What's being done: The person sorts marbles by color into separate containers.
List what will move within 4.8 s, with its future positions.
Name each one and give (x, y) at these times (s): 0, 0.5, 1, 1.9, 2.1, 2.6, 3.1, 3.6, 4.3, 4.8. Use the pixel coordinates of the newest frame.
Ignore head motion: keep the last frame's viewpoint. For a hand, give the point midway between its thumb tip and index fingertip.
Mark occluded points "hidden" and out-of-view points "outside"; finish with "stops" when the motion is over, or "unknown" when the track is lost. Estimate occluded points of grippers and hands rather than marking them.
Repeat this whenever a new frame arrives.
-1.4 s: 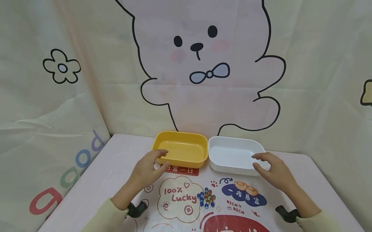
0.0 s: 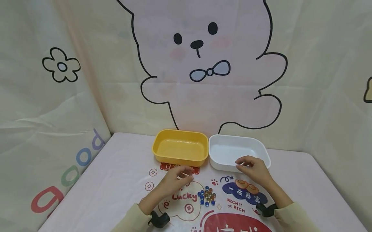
blue glass marble: (199, 194) (199, 194) (199, 194) (199, 194) (199, 193) (199, 193) (199, 194) (197, 192) (193, 176) (189, 160)
left hand: (196, 175) (199, 181) (202, 190) (202, 195) (202, 196) (202, 197) (202, 197) (201, 195) (196, 178) (192, 162)

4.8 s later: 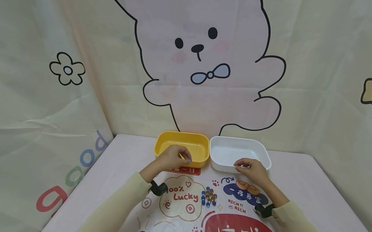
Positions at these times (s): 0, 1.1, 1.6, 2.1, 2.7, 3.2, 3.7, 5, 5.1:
blue glass marble: (189, 160) (181, 140) (178, 145) (179, 147) (180, 149) (184, 143) stops
left hand: (193, 162) (183, 142) (181, 147) (182, 149) (183, 152) (183, 149) (183, 148) (192, 160) (193, 161)

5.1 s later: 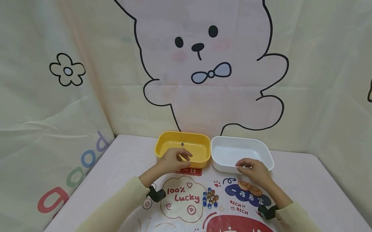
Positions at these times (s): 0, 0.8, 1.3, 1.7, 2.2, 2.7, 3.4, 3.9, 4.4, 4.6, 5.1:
blue glass marble: (205, 193) (205, 193) (205, 193) (205, 193) (205, 193) (205, 193) (205, 192) (202, 177) (199, 161) (197, 153) (194, 145)
left hand: (194, 162) (206, 183) (208, 192) (208, 194) (208, 195) (208, 195) (207, 194) (206, 179) (202, 163) (200, 155) (198, 147)

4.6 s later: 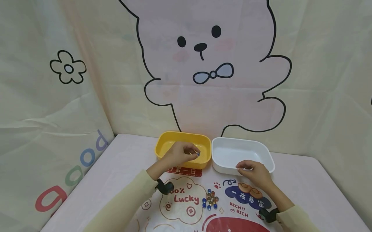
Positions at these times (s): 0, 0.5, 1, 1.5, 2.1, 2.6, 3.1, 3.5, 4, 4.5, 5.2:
blue glass marble: (198, 153) (196, 145) (194, 143) (191, 145) (186, 146) (182, 147) (182, 148) (182, 149) (174, 144) stops
left hand: (201, 156) (198, 148) (197, 146) (194, 147) (189, 148) (186, 149) (185, 151) (185, 152) (185, 151) (186, 149) (189, 154)

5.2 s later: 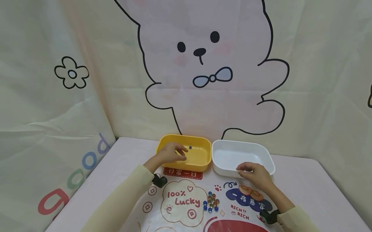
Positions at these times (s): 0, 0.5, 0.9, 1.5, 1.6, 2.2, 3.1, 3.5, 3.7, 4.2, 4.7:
blue glass marble: (210, 193) (210, 193) (210, 193) (210, 193) (210, 193) (210, 193) (210, 193) (210, 193) (210, 193) (210, 189) (208, 180)
left hand: (189, 156) (193, 162) (199, 171) (209, 184) (211, 187) (213, 193) (213, 195) (212, 195) (212, 196) (212, 191) (211, 183)

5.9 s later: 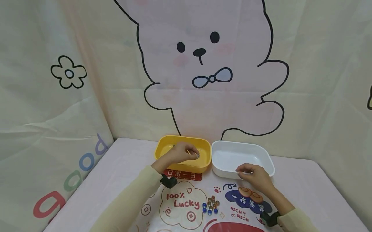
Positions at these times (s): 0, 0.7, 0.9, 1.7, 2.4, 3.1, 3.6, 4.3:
blue glass marble: (198, 156) (191, 151) (189, 152) (185, 155) (184, 156) hidden hidden (176, 146)
left hand: (201, 158) (193, 152) (192, 153) (188, 156) (188, 155) (188, 153) (190, 155) (193, 167)

